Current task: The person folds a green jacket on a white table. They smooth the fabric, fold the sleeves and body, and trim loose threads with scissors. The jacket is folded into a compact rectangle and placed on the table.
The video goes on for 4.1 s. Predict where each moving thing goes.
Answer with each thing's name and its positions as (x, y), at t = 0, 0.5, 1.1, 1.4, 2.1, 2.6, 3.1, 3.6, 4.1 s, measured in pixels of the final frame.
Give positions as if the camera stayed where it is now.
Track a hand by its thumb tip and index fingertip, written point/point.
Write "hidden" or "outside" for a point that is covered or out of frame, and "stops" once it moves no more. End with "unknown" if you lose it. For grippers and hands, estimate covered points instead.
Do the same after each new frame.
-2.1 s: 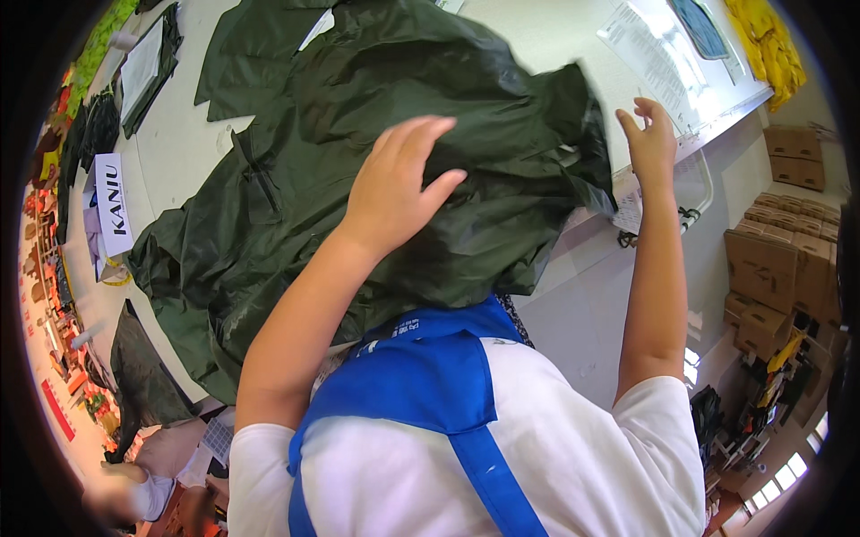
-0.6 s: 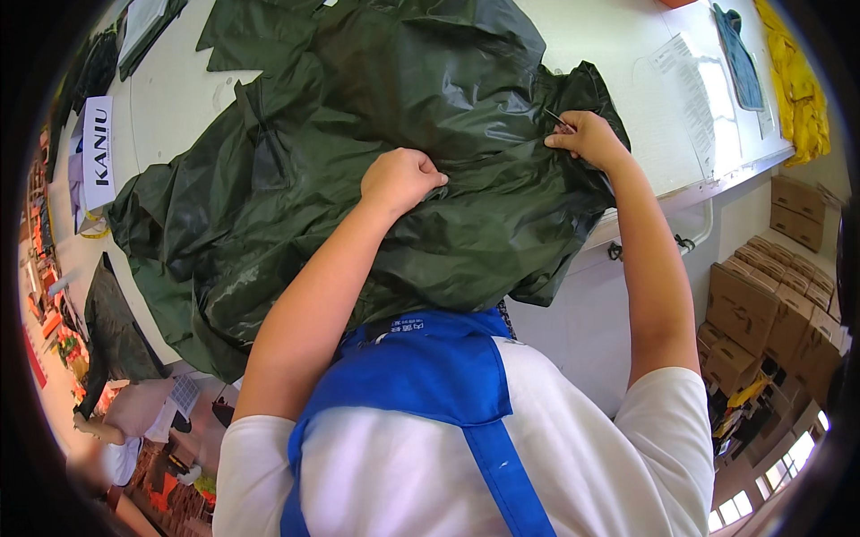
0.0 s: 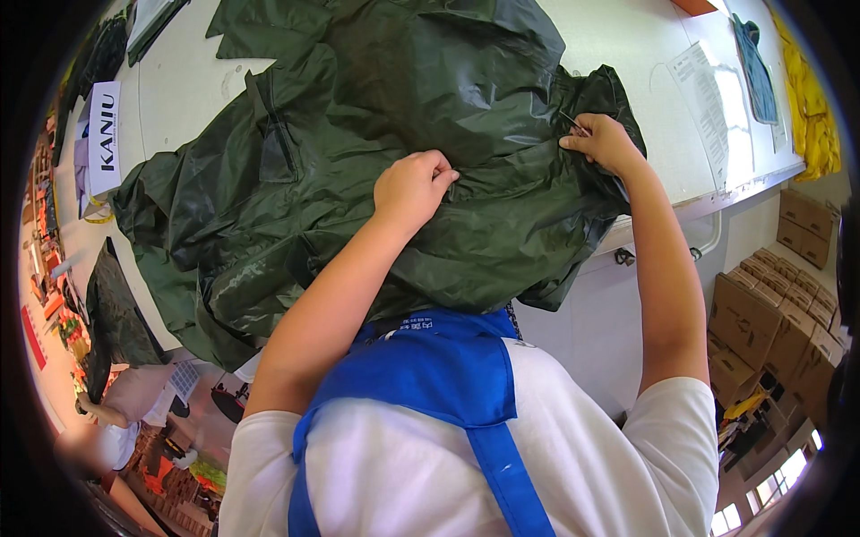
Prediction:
dark green jacket: (383, 175) (375, 178) (334, 191) (342, 183) (255, 254) (216, 298) (208, 325) (203, 353) (206, 341)
small thread scissors: (575, 124) (643, 124) (484, 151) (485, 142) (478, 132) (350, 332) (369, 293) (390, 324) (360, 311)
left hand: (453, 175)/(442, 176) (364, 215)/(353, 205) (342, 202)/(338, 193) (344, 192)/(338, 188) (307, 294)/(303, 285) (297, 247)/(307, 211) (277, 284)/(280, 272) (271, 294)/(272, 282) (297, 302)/(290, 291)
right hand: (563, 143)/(582, 144) (635, 127)/(650, 132) (473, 168)/(480, 154) (472, 160)/(483, 150) (465, 152)/(466, 135) (363, 318)/(327, 321) (372, 295)/(327, 295) (376, 308)/(349, 314) (347, 305)/(324, 304)

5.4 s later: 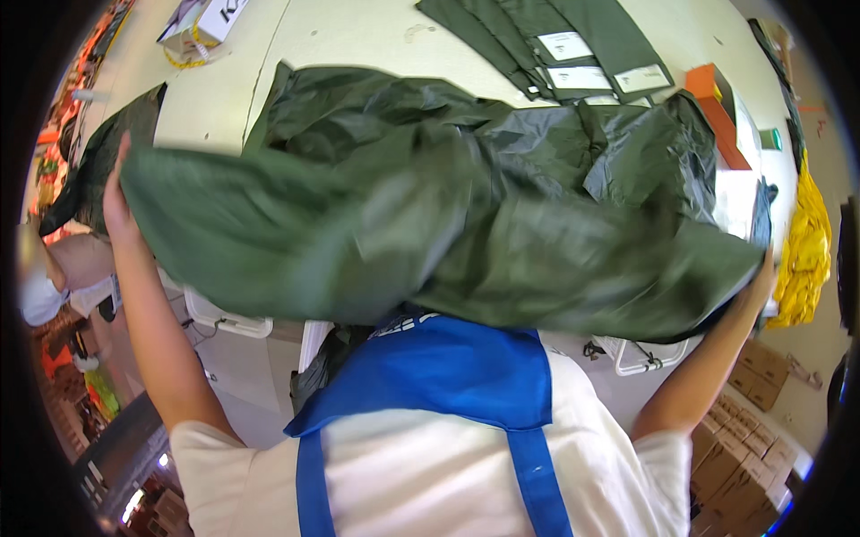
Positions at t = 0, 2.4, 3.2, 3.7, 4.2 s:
dark green jacket: (450, 208) (470, 66) (447, 100) (450, 113) (493, 115)

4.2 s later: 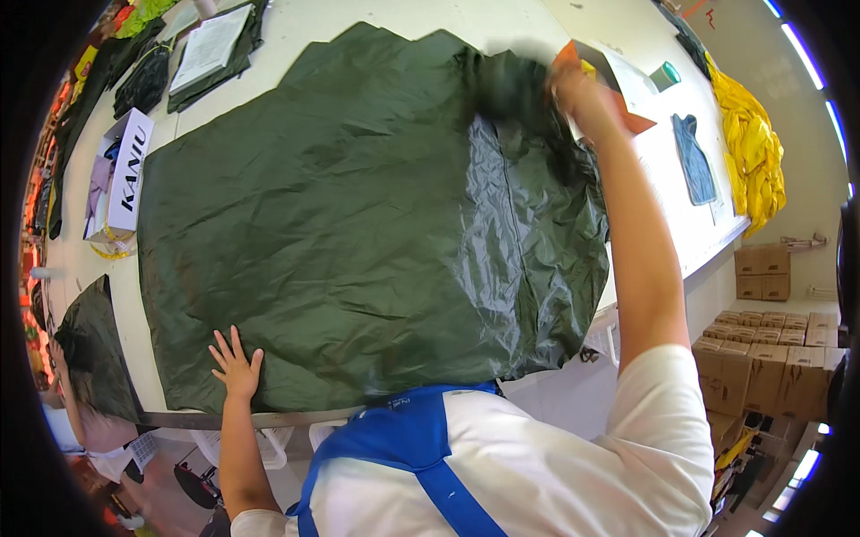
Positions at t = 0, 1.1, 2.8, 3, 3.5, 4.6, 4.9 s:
dark green jacket: (370, 228) (415, 248) (404, 248) (372, 277) (343, 284) (389, 255) (398, 277)
small thread scissors: hidden hidden (602, 230) (517, 308) hidden (635, 257) (642, 259)
right hand: (559, 121)/(558, 117) (622, 251)/(628, 236) (586, 238)/(590, 223) (516, 301)/(513, 292) (497, 327)/(474, 309) (628, 258)/(638, 245) (591, 231)/(598, 235)

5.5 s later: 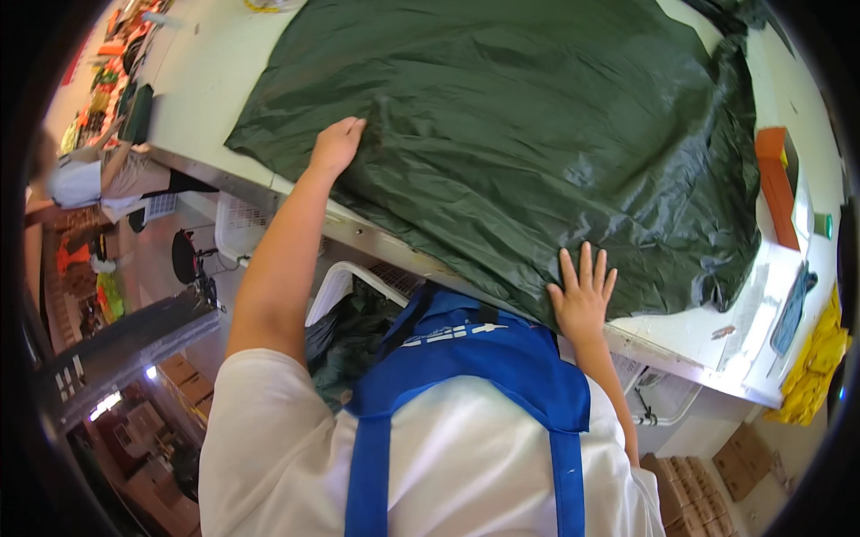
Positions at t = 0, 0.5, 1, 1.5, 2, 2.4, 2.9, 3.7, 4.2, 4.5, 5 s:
dark green jacket: (504, 141) (492, 145) (489, 91) (532, 97) (557, 119) (567, 118) (558, 115) (459, 95) (441, 108) (504, 116) (557, 147)
left hand: (360, 121)/(358, 121) (280, 169)/(245, 165) (236, 99)/(239, 98) (505, 108)/(516, 80) (572, 196)/(558, 192) (585, 178)/(595, 146) (570, 158)/(564, 139) (262, 110)/(263, 121) (298, 109)/(290, 88) (332, 99)/(324, 70) (670, 134)/(681, 112)
right hand: (553, 289)/(568, 253) (594, 345)/(583, 321) (708, 256)/(720, 241) (705, 181)/(719, 177) (725, 258)/(720, 278) (715, 250)/(714, 262) (706, 267)/(706, 279) (624, 206)/(634, 179) (623, 220)/(632, 189) (602, 215)/(611, 183) (722, 65)/(736, 80)

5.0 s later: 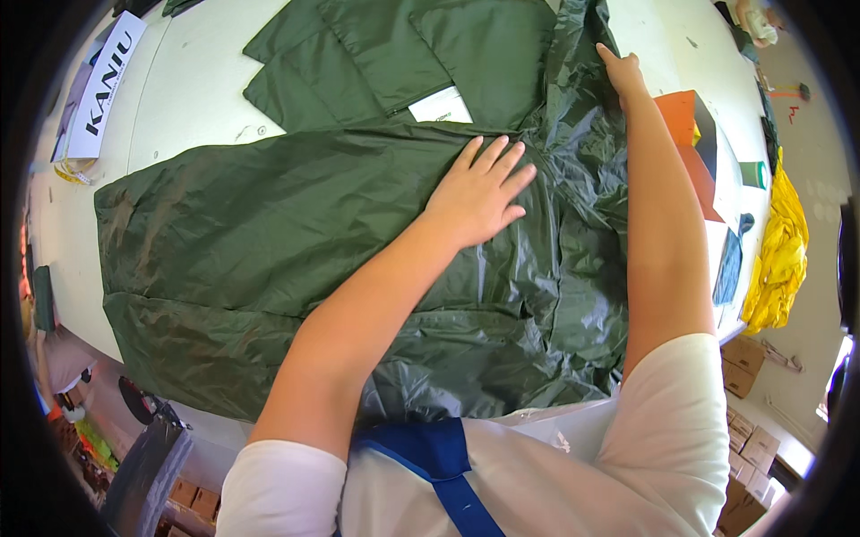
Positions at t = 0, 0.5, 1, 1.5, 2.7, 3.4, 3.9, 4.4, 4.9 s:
dark green jacket: (383, 262) (375, 261) (381, 289) (409, 290) (251, 406) (203, 342) (237, 347) (305, 291) (288, 290)
left hand: (518, 206)/(531, 167) (521, 209)/(520, 177) (434, 246)/(425, 201) (466, 168)/(473, 136) (268, 405)/(224, 326) (291, 343)/(258, 330) (284, 320)/(243, 292) (216, 257)/(214, 220) (194, 235)/(164, 225)
right hand: (594, 45)/(615, 55) (477, 97)/(452, 80) (622, 289)/(627, 256) (603, 285)/(610, 262) (330, 380)/(309, 363) (383, 344)/(394, 344) (315, 357)/(302, 342) (511, 151)/(513, 130) (502, 128)/(512, 124)

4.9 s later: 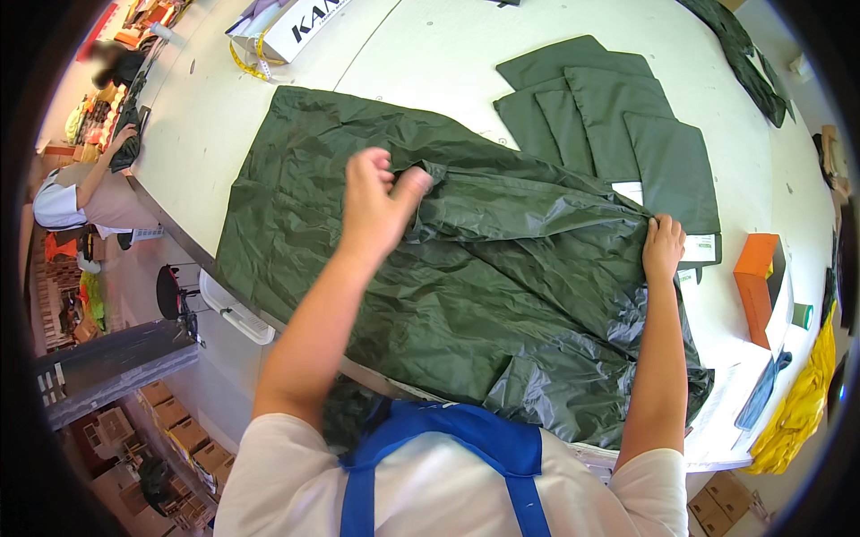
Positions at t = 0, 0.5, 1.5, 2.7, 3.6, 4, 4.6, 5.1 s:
dark green jacket: (464, 268) (468, 271) (471, 273) (504, 351) (489, 346) (496, 348) (504, 366) (488, 361)
left hand: (418, 181)/(384, 157) (406, 156)/(393, 127) (433, 138)/(448, 118) (414, 356)/(419, 318) (551, 362)/(556, 342) (570, 327)/(576, 307) (542, 292)/(544, 292) (518, 344)/(530, 306)
right hand: (651, 218)/(657, 218) (652, 217)/(656, 218) (658, 238)/(658, 218) (692, 369)/(698, 353) (579, 331)/(583, 306) (577, 337)/(594, 319) (582, 359)/(602, 362) (555, 345)/(582, 313)

